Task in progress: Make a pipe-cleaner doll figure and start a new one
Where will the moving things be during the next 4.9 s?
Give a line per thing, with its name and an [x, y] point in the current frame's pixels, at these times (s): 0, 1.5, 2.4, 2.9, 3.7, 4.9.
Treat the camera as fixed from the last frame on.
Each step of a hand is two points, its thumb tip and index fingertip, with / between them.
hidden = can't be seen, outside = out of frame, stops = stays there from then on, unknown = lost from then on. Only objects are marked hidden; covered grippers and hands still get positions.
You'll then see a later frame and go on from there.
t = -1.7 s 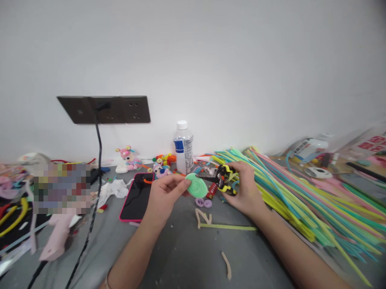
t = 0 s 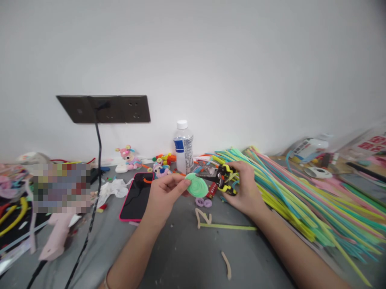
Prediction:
green pipe-cleaner spiral: [197, 186] [197, 186] [194, 182] [195, 195] [181, 210] [177, 211]
black and yellow pliers: [224, 178] [225, 178] [228, 171] [234, 161] [229, 173] [217, 180]
left hand: [192, 180]/[191, 184] [191, 179]/[189, 184] [192, 178]/[188, 183] [193, 190]/[191, 196] [181, 201]/[182, 203] [175, 191]/[176, 198]
right hand: [223, 184]/[224, 167] [222, 185]/[224, 167] [224, 179]/[232, 162] [232, 173]/[242, 160] [223, 179]/[235, 170] unknown

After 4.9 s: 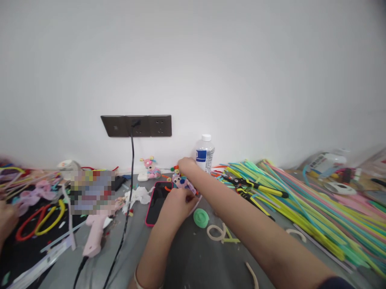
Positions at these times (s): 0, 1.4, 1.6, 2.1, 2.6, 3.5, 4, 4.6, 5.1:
green pipe-cleaner spiral: [201, 218] [201, 218] [201, 218] [201, 218] [201, 218] [201, 218] [201, 217] [206, 188] [206, 188]
yellow and orange pipe-cleaner doll with red hat: hidden [189, 170] [190, 170] [192, 170] [193, 169] [173, 167] [174, 170] stops
left hand: [197, 199]/[197, 206] [191, 176]/[190, 170] [194, 177]/[191, 171] [193, 178]/[190, 172] [197, 179]/[192, 173] [185, 172]/[180, 170] [185, 173]/[181, 171] [204, 186]/[200, 182] [207, 188]/[202, 183]

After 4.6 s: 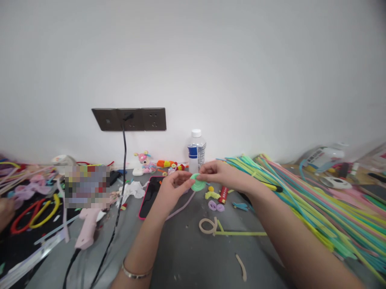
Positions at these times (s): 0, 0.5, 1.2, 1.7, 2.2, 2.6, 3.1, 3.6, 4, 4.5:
green pipe-cleaner spiral: [198, 182] [197, 182] [197, 182] [197, 182] [196, 188] [196, 205] [198, 231] stops
purple and white pipe-cleaner doll: [175, 171] [175, 171] [175, 171] [175, 171] [175, 171] [175, 171] [175, 171] [175, 171] [179, 180] [183, 168]
beige pipe-cleaner loop: [207, 226] [207, 226] [207, 226] [207, 226] [207, 226] [207, 226] [230, 223] [230, 225] stops
left hand: [196, 180]/[192, 176] [198, 182]/[194, 177] [196, 181]/[194, 177] [196, 179]/[194, 177] [197, 183]/[194, 186] [201, 202]/[194, 207] [195, 212]/[192, 218] [173, 178]/[170, 185] [180, 180]/[177, 185] [81, 240]/[93, 220]
right hand: [195, 180]/[203, 183] [197, 179]/[203, 183] [197, 180]/[205, 181] [197, 179]/[203, 183] [197, 186]/[204, 186] [209, 202]/[217, 206] [228, 216]/[232, 219] [202, 192]/[203, 184] [180, 186]/[185, 178] [185, 174]/[192, 172]

